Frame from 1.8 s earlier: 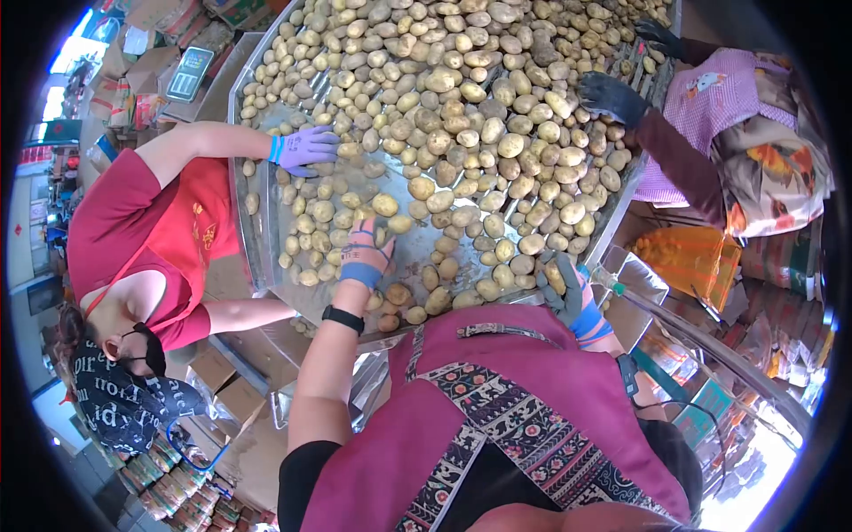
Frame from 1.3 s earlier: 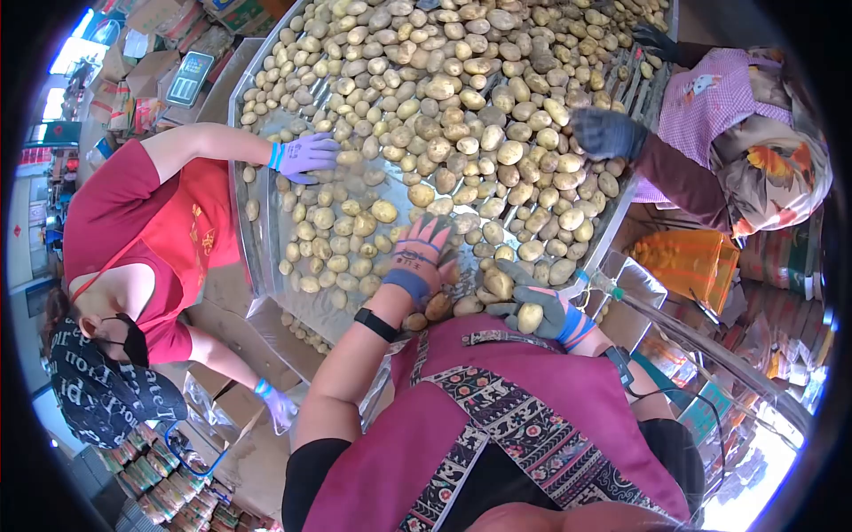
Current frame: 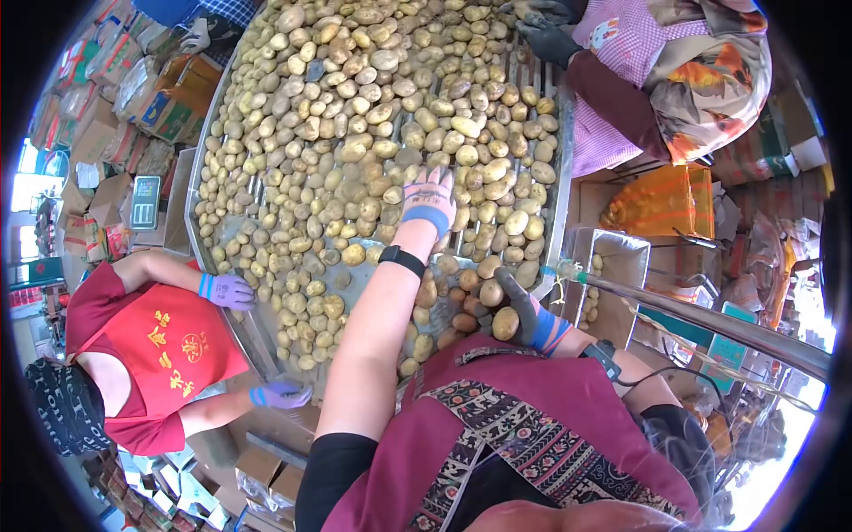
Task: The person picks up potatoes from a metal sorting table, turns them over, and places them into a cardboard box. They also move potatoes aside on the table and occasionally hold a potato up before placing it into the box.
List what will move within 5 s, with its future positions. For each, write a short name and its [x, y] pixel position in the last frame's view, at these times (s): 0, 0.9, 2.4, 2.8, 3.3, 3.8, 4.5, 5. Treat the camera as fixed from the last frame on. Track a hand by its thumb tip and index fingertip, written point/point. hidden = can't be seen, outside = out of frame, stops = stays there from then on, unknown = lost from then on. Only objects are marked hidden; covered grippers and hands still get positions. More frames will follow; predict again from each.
brownish oval potato: [505, 323] [539, 324] [541, 320] [522, 323] [495, 327] [505, 320] [511, 302] [561, 330]
large tan potato: hidden hidden hidden hidden hidden [474, 299] [494, 272] [542, 298]
pale yellow potato: hidden hidden hidden hidden hidden hidden [476, 302] [528, 325]
left hand: [456, 202]/[450, 176] [489, 324]/[485, 273] [436, 305]/[421, 277] [372, 306]/[356, 285] [418, 261]/[421, 229] [363, 268]/[344, 247] [415, 288]/[407, 259] [482, 310]/[482, 286]
right hand: [500, 285]/[476, 287] [546, 293]/[501, 285] [536, 331]/[524, 304] [477, 325]/[464, 292] [485, 308]/[466, 303] [488, 285]/[465, 285] [511, 257]/[469, 271] [562, 279]/[515, 289]

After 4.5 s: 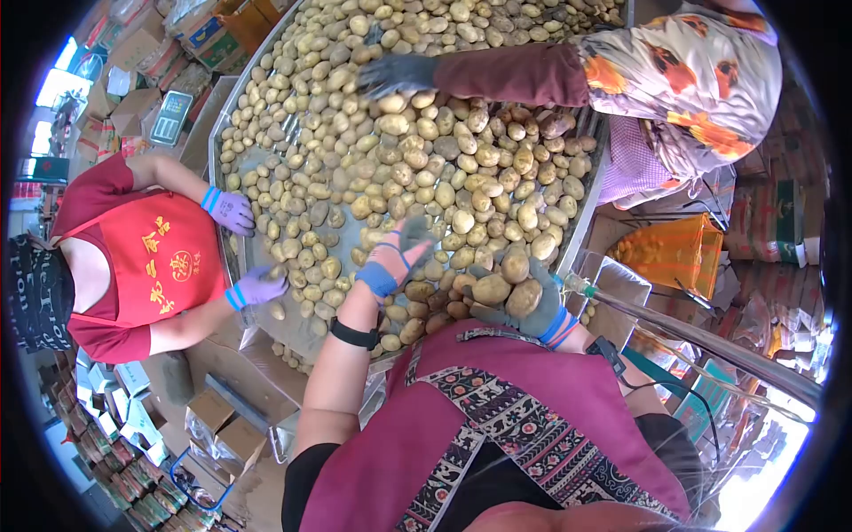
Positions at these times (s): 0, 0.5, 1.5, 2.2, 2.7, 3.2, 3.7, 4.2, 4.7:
brownish oval potato: [524, 298] [567, 336] [595, 376] [608, 360] [647, 354] [644, 385] [662, 362] [709, 306] hidden
large tan potato: [515, 265] [557, 300] hidden [612, 379] [622, 390] [661, 357] [677, 337] [728, 296] hidden
pale yellow potato: [491, 289] [538, 322] hidden hidden hidden hidden hidden hidden hidden
left hand: [434, 260]/[432, 231] [496, 298]/[498, 275] [621, 385]/[657, 344] [621, 402]/[618, 349] [611, 420]/[644, 365] [584, 380]/[607, 347] [534, 373]/[557, 344] [521, 361]/[542, 335] [491, 321]/[483, 287]
right hand: [535, 255]/[491, 258] [580, 287]/[534, 285] [614, 347]/[593, 329] [633, 332]/[617, 326] [641, 374]/[654, 327] [662, 368]/[664, 337] [689, 353]/[682, 328] [724, 308]/[719, 300] [568, 316]/[555, 314]

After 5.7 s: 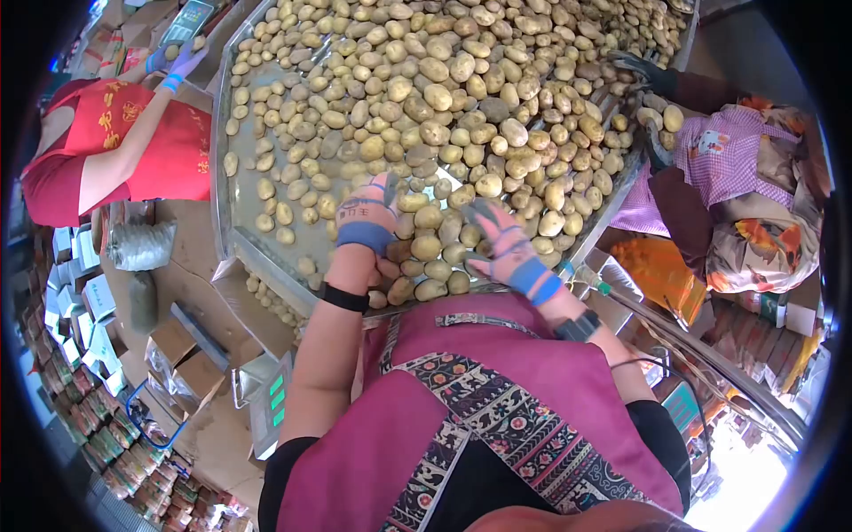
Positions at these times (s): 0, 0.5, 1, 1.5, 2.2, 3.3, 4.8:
left hand: [393, 203]/[387, 181] [388, 229]/[392, 205] [397, 218]/[384, 198] [415, 239]/[390, 211] outside [473, 255]/[472, 224] [436, 114]/[447, 86]
right hand: [471, 265]/[475, 211] [499, 272]/[504, 237] [498, 273]/[506, 238] [499, 274]/[509, 238] [504, 264]/[510, 231] [516, 272]/[521, 246] [525, 259]/[518, 238]

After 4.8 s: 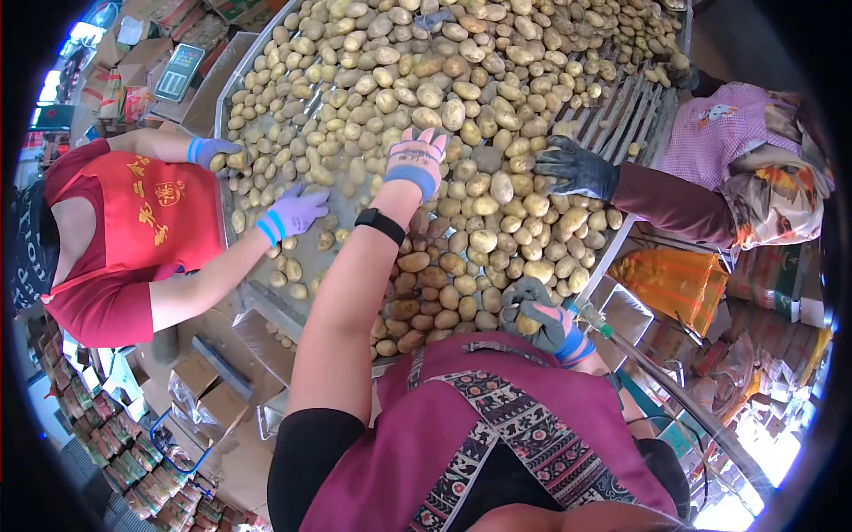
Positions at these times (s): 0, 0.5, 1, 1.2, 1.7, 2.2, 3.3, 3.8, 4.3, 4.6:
yellow oval potato: [528, 322] [535, 326] [537, 336] [542, 342] hidden hidden [567, 373] [566, 403] hidden hidden
round yellow potato: hidden [521, 298] [524, 309] [526, 313] [529, 322] [553, 342] [562, 348] [571, 386] [552, 436] [542, 459]
left hand: [431, 167]/[439, 136] [482, 189]/[468, 167] [459, 158]/[463, 137] [449, 178]/[447, 149] [508, 279]/[510, 276] [499, 250]/[516, 223] [534, 346]/[531, 315] [563, 384]/[563, 359] [551, 451]/[566, 435] [538, 491]/[557, 477]
right hand: [525, 313]/[518, 292] [535, 313]/[522, 283] [526, 323]/[520, 286] [544, 314]/[523, 292] [537, 326]/[533, 299] [551, 356]/[543, 336] [584, 338]/[562, 327] [583, 386]/[576, 367] [538, 452]/[557, 432] [537, 467]/[551, 447]

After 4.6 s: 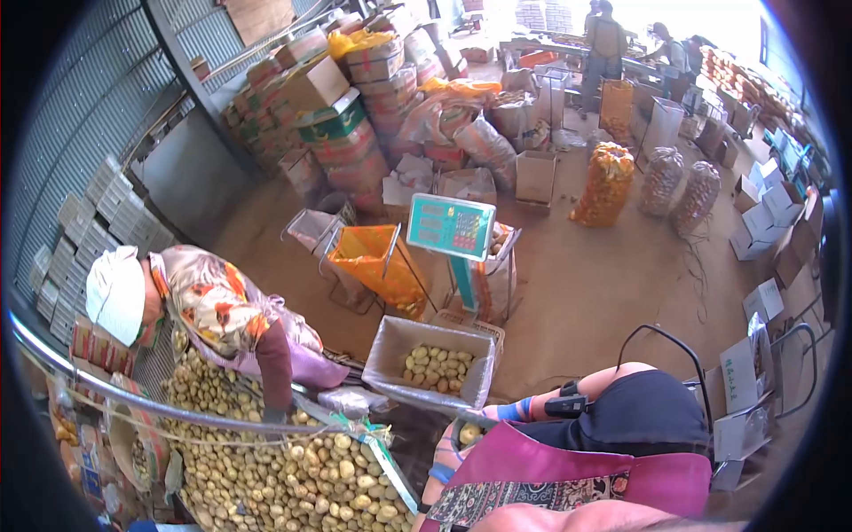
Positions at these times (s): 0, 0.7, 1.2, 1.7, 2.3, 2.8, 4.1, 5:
yellow oval potato: hidden hidden hidden [542, 274] [508, 268] [494, 285] hidden hidden
round yellow potato: [469, 434] [482, 350] [504, 292] [527, 272] [508, 282] [494, 355] hidden hidden
smooth yellow potato: hidden hidden hidden hidden hidden hidden [431, 457] [368, 467]
left hand: [485, 439]/[475, 415] [465, 342]/[473, 347] [497, 288]/[485, 289] [549, 276]/[514, 253] [519, 284]/[485, 268] [473, 344]/[485, 338] [398, 479]/[382, 468] [356, 514]/[340, 506]
right hand: [475, 438]/[456, 428] [493, 340]/[473, 340] [506, 278]/[487, 284] [518, 245]/[511, 258] [515, 265]/[501, 267] [507, 289]/[486, 277] [405, 450]/[407, 461] [360, 465]/[361, 467]

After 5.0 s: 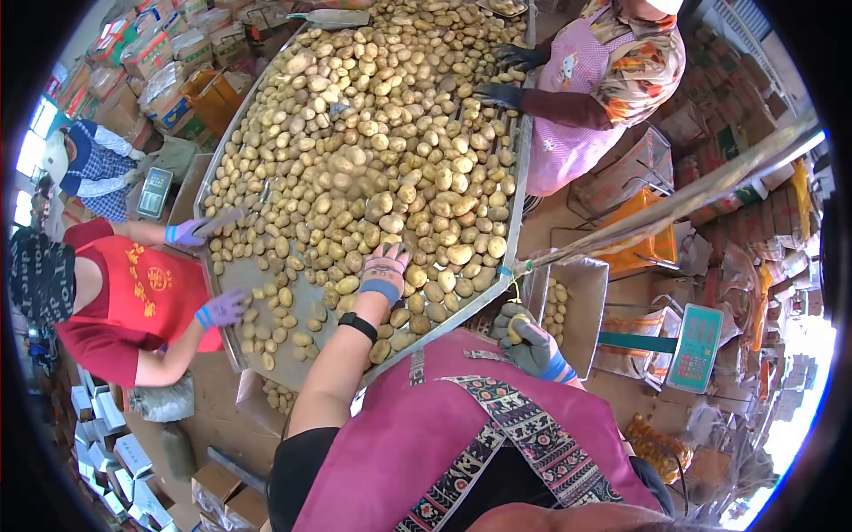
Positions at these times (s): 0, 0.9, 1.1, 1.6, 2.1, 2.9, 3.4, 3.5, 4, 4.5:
smooth yellow potato: [518, 327] [516, 340] [527, 336] [517, 335] [497, 306] [584, 305] hidden hidden hidden hidden
yellow oval potato: hidden [507, 315] [520, 310] [519, 309] [496, 279] hidden hidden hidden hidden hidden
yellow potato: hidden hidden hidden hidden [397, 263] [454, 333] [482, 344] [480, 349] [455, 333] [443, 309]
left hand: [398, 273]/[404, 251] [460, 268]/[468, 260] [453, 267]/[450, 253] [488, 260]/[505, 244] [410, 263]/[406, 251] [462, 321]/[467, 312] [496, 350]/[497, 341] [493, 353]/[494, 344] [471, 353]/[461, 315] [462, 325]/[454, 278]
right hand: [522, 319]/[512, 314] [521, 305]/[499, 300] [539, 299]/[509, 293] [528, 306]/[505, 295] [501, 281]/[485, 272] [579, 311]/[587, 289] [504, 341]/[493, 325] [481, 345]/[472, 322] [456, 314]/[457, 272] [451, 306]/[445, 269]

